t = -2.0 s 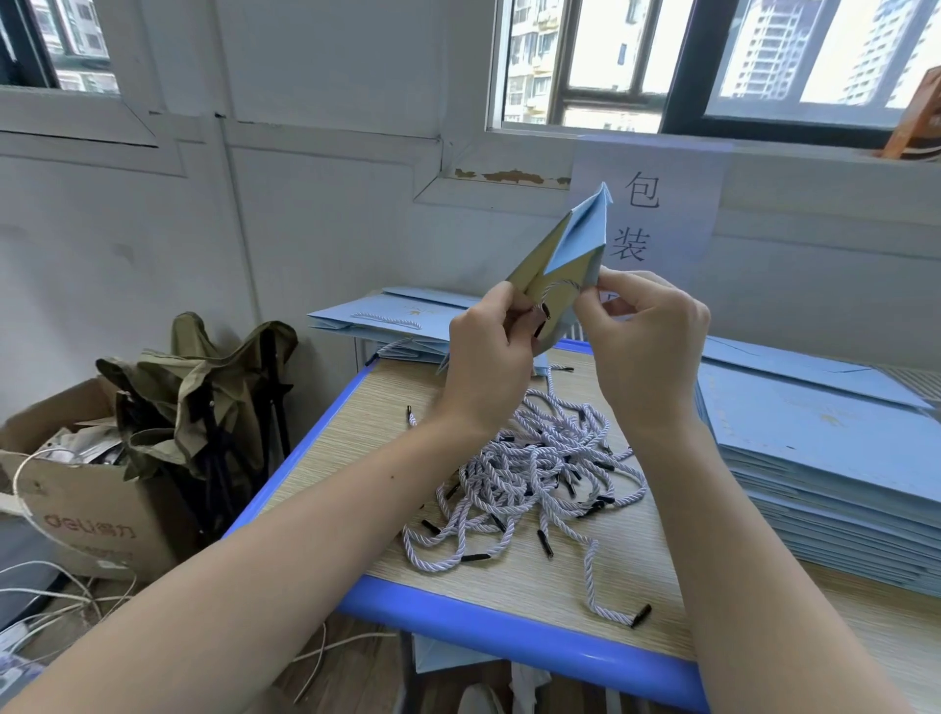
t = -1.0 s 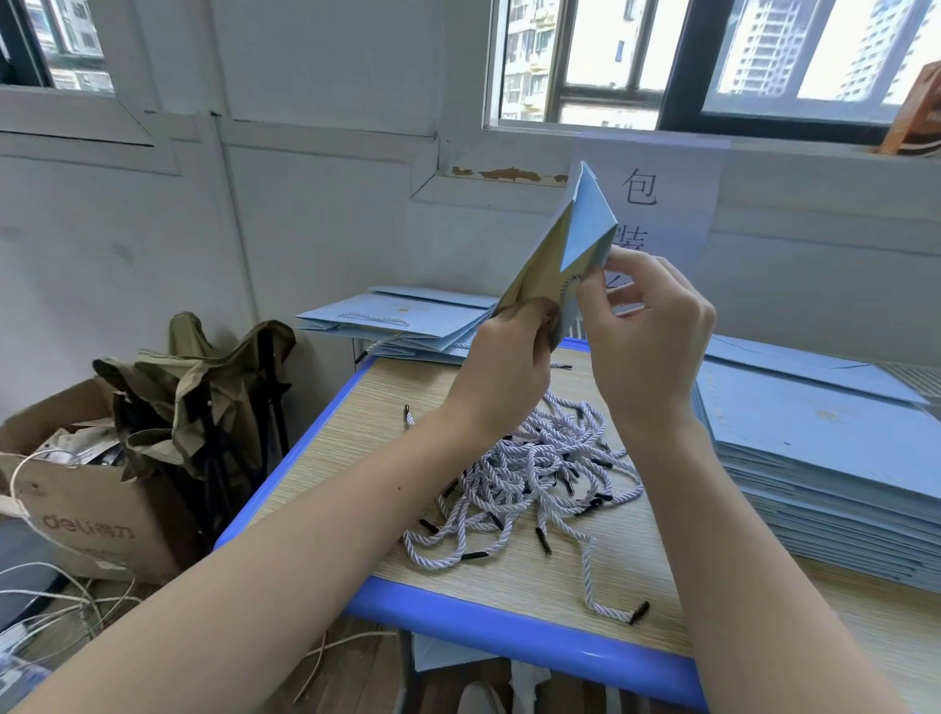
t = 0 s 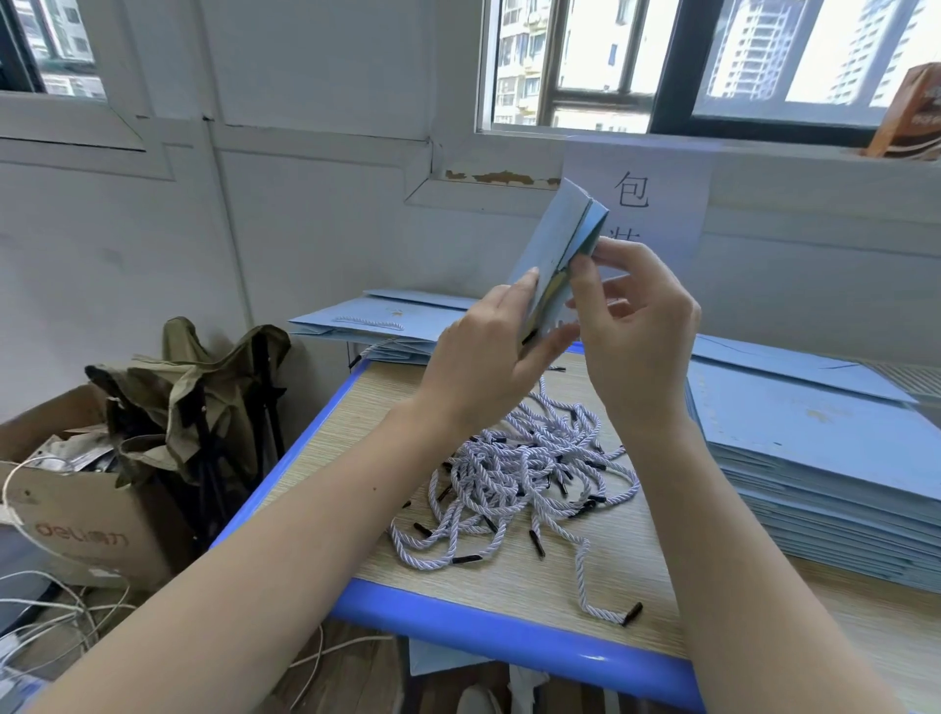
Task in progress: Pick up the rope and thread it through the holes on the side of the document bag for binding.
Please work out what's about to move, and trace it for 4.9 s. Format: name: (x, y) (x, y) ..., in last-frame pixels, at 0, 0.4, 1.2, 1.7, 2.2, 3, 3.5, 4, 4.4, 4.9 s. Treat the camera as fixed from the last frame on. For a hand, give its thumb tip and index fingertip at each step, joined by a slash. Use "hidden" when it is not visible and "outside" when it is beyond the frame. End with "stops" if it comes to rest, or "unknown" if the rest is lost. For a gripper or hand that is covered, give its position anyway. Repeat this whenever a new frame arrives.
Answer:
light blue paper bag: (559, 250) (561, 244) (500, 336) (503, 337) (501, 337) (506, 337) (507, 335) (525, 336) (533, 295) (553, 275)
white twisted rope with black tips: hidden (537, 395) (616, 373) (577, 377) (561, 373) (570, 374) (560, 384) (555, 370) (560, 361) (570, 342)
left hand: (568, 318)/(540, 264) (501, 284)/(507, 270) (509, 379)/(539, 363) (533, 391)/(527, 389) (528, 404)/(529, 384) (534, 401)/(538, 385) (531, 383)/(538, 385) (533, 354)/(526, 359) (538, 337)/(519, 331) (549, 337)/(561, 332)
right hand: (586, 255)/(584, 245) (528, 403)/(539, 396) (645, 289)/(631, 281) (593, 335)/(591, 336) (575, 370)/(551, 349) (575, 375)/(557, 379) (560, 373)/(549, 380) (551, 359)/(545, 367) (562, 377)/(559, 364) (567, 362)/(569, 341)

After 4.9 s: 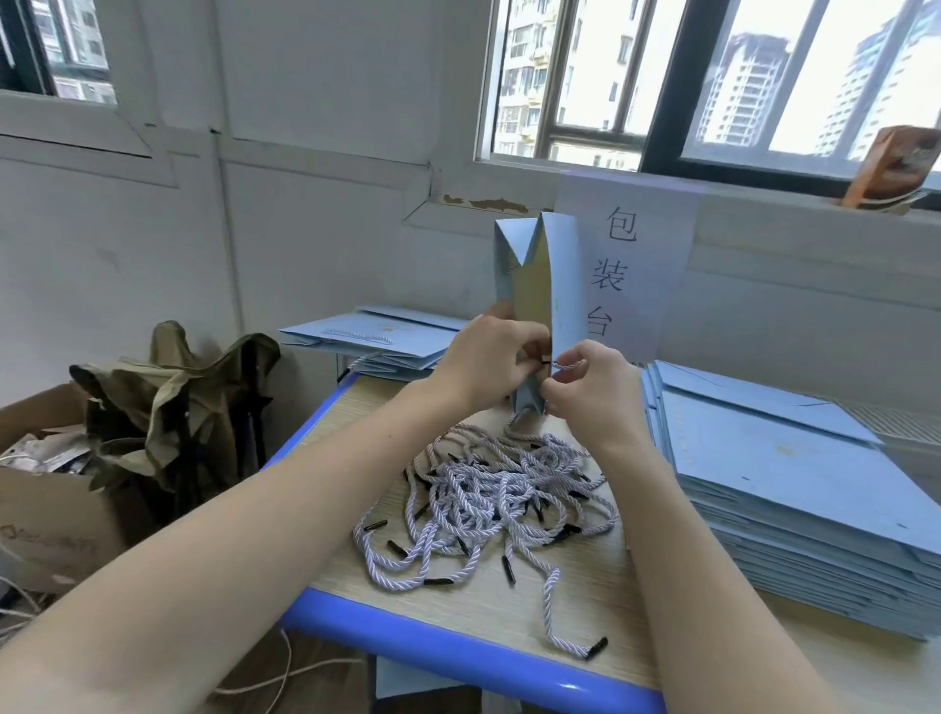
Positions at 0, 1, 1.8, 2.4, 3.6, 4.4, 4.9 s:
light blue paper bag: (541, 302) (549, 304) (559, 299) (570, 298) (576, 291) (586, 302) (567, 327)
white twisted rope with black tips: (554, 367) (541, 372) (573, 385) (582, 374) (583, 421) (592, 418) (591, 413)
left hand: (534, 361)/(547, 357) (520, 325)/(525, 330) (530, 340)/(527, 355) (534, 344)/(530, 359) (546, 341)/(545, 280) (558, 320)/(569, 288) (568, 297)/(572, 277)
right hand: (551, 386)/(553, 366) (539, 385)/(581, 355) (586, 381)/(560, 343) (617, 306)/(614, 314) (579, 326)/(582, 321) (592, 299)/(589, 296) (593, 293)/(598, 299)

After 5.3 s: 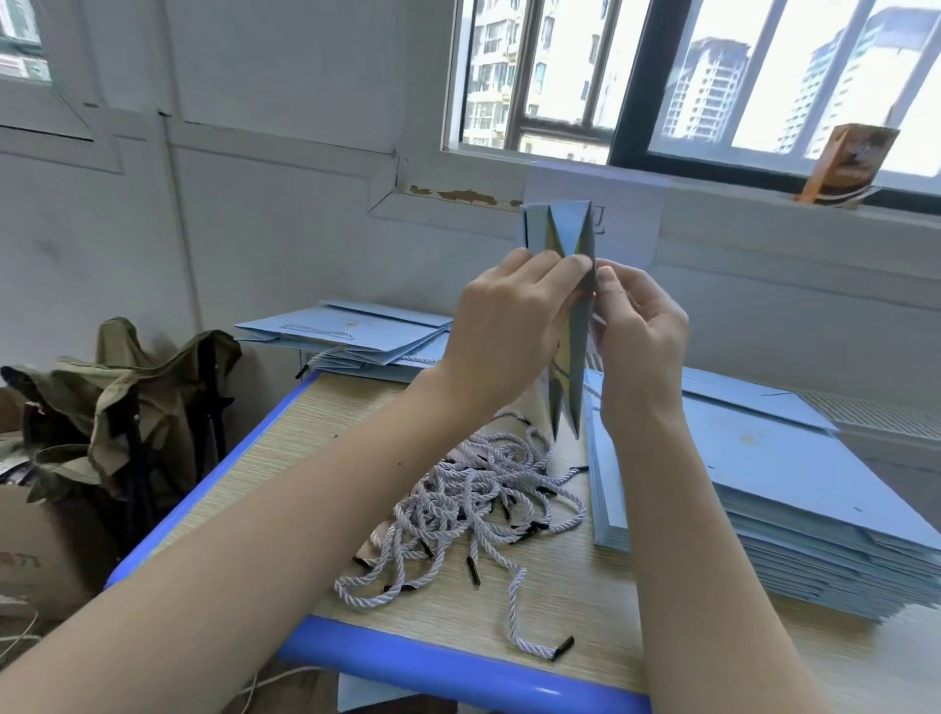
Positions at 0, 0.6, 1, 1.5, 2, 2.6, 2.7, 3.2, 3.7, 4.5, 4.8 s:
light blue paper bag: (570, 309) (555, 302) (548, 305) (551, 306) (553, 304) (543, 294) (541, 295) (551, 296) (552, 302) (543, 304) (541, 301)
white twisted rope with black tips: (593, 331) (568, 283) (562, 305) (556, 331) hidden hidden hidden hidden (556, 337) (551, 321) (549, 319)
left hand: (574, 273)/(576, 264) (549, 290)/(549, 266) (527, 306)/(528, 302) (504, 343)/(528, 345) (558, 386)/(553, 383) (543, 348)/(551, 331) (539, 349)/(547, 330) (545, 328)/(543, 316) (548, 332)/(559, 334) (532, 341)/(522, 339) (528, 346)/(522, 346)
right hand: (598, 277)/(581, 271) (586, 295)/(564, 279) (568, 297)/(553, 281) (593, 304)/(578, 288) (594, 306)/(581, 291) (571, 304)/(564, 299) (570, 303)/(561, 298) (578, 300)/(573, 297) (587, 305)/(577, 298) (574, 307)/(564, 299) (573, 304)/(563, 299)

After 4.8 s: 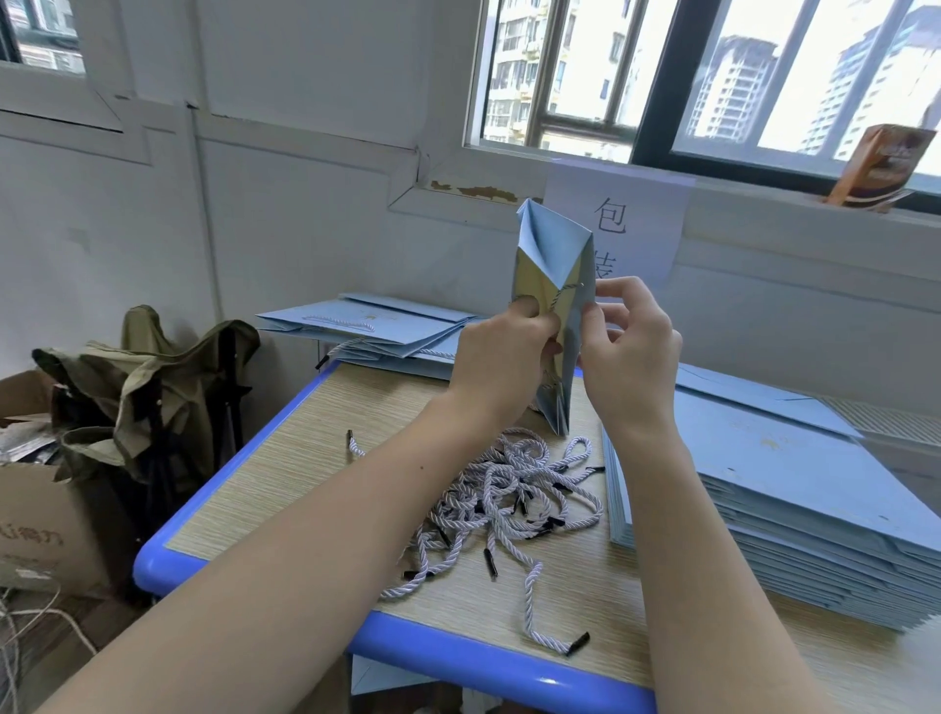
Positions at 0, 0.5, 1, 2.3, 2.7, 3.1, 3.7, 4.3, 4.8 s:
light blue paper bag: (562, 299) (580, 307) (574, 307) (578, 293) (577, 291) (577, 289) (575, 297) (551, 293) (549, 292)
white twisted rope with black tips: (569, 317) (574, 332) (574, 337) (570, 350) (566, 346) (563, 342) (557, 337) hidden hidden
left hand: (547, 343)/(541, 343) (550, 280)/(533, 286) (557, 342)/(553, 337) (547, 336)/(557, 332) (555, 335)/(556, 325) (551, 334)/(559, 324) (536, 312)/(559, 291) (549, 282)/(536, 275) (540, 302)/(538, 309)
right hand: (594, 302)/(584, 297) (608, 297)/(605, 295) (590, 310)/(604, 296) (580, 298)/(582, 314) (581, 305)/(578, 314) (580, 312)/(571, 320) (581, 311)/(621, 291) (563, 309)/(590, 292) (558, 310)/(582, 292)

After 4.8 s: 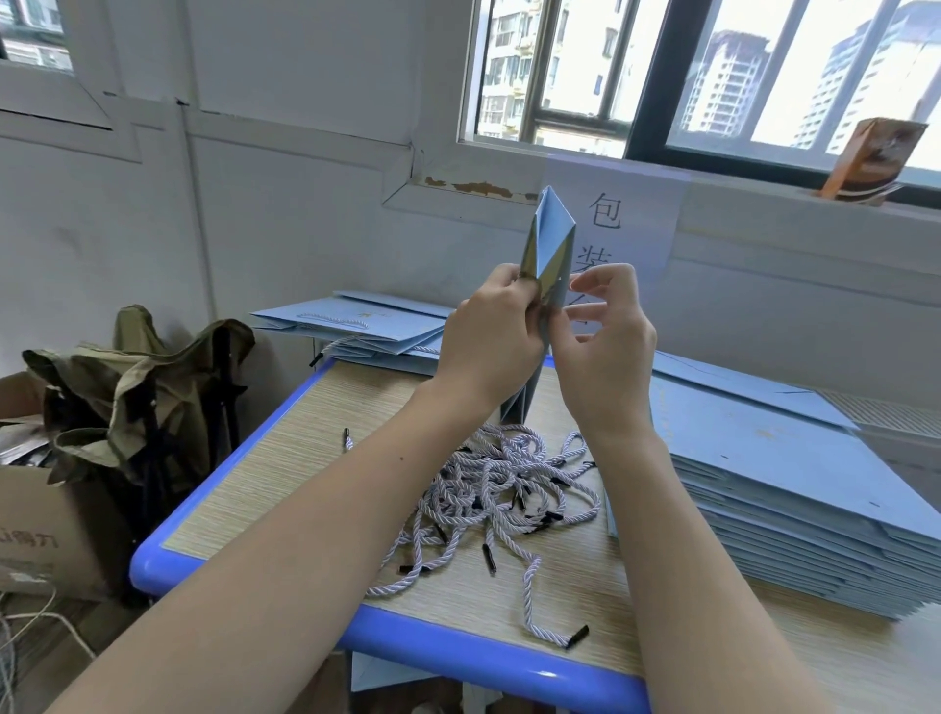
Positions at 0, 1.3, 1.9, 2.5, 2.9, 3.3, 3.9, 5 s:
light blue paper bag: (545, 287) (552, 290) (540, 281) (538, 197) (366, 282) (388, 307) (405, 301) (442, 309)
white twisted rope with black tips: hidden (543, 302) (520, 284) (469, 201) (426, 273) (394, 325) (398, 309) hidden
stack of light blue paper bags: (368, 328) (368, 328) (368, 328) (368, 328) (368, 328) (387, 338) (397, 334) (420, 339)
left hand: (537, 298)/(534, 305) (546, 309)/(527, 302) (517, 302)/(509, 271) (453, 218)/(463, 195) (322, 303)/(372, 292) (346, 339)/(390, 326) (342, 285)/(331, 312) (431, 317)/(413, 324)
right hand: (554, 306)/(578, 287) (560, 299)/(571, 295) (577, 287)/(543, 296) (499, 325)/(487, 304) (462, 313)/(457, 308) (450, 338)/(444, 334) (476, 342)/(473, 310) (462, 350)/(457, 352)

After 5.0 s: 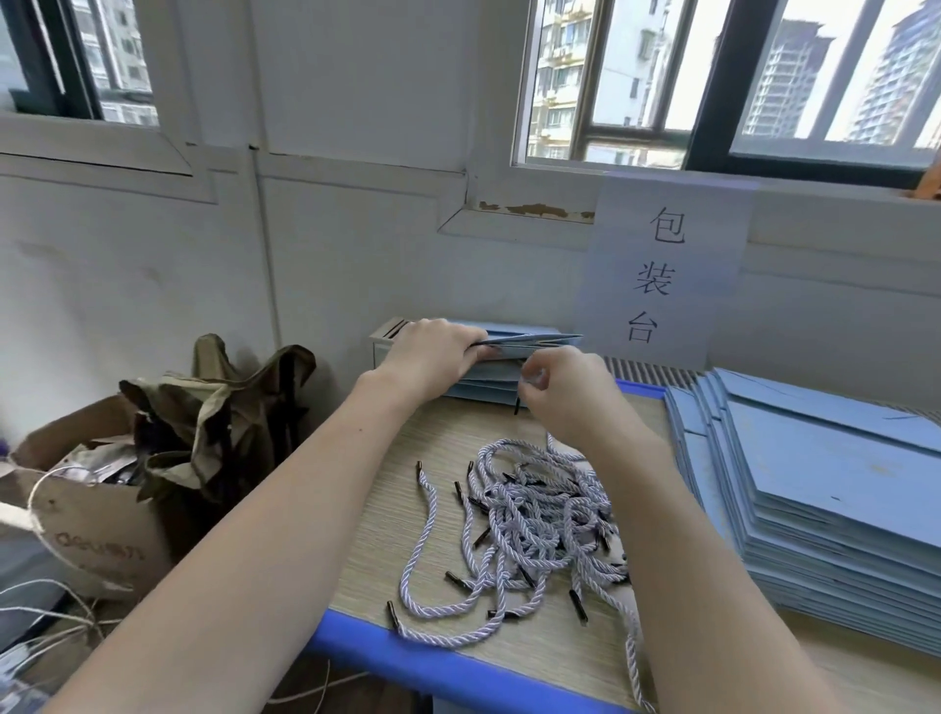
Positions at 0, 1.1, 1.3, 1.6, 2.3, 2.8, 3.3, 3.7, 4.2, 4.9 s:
light blue paper bag: (850, 456) (850, 456) (850, 456) (850, 456) (850, 456) (850, 456) (855, 442) (840, 383) (560, 356) (577, 369)
white twisted rope with black tips: hidden hidden hidden hidden (628, 405) (831, 459) (860, 458) (855, 372) (602, 364) (604, 397)
left hand: (495, 344)/(475, 350) (499, 352)/(480, 354) (499, 373)/(483, 350) (503, 378)/(491, 338) (558, 365)/(559, 345) (817, 474)/(788, 461) (833, 477)/(815, 477) (728, 367)/(802, 368) (506, 364)/(537, 350) (572, 396)/(568, 389)
right hand: (529, 378)/(523, 380) (517, 405)/(509, 371) (526, 408)/(504, 388) (534, 432)/(542, 438) (645, 341)/(642, 351) (838, 408)/(834, 412) outside/(938, 460) (927, 384)/(910, 382) (692, 309)/(679, 321) (632, 348)/(633, 356)

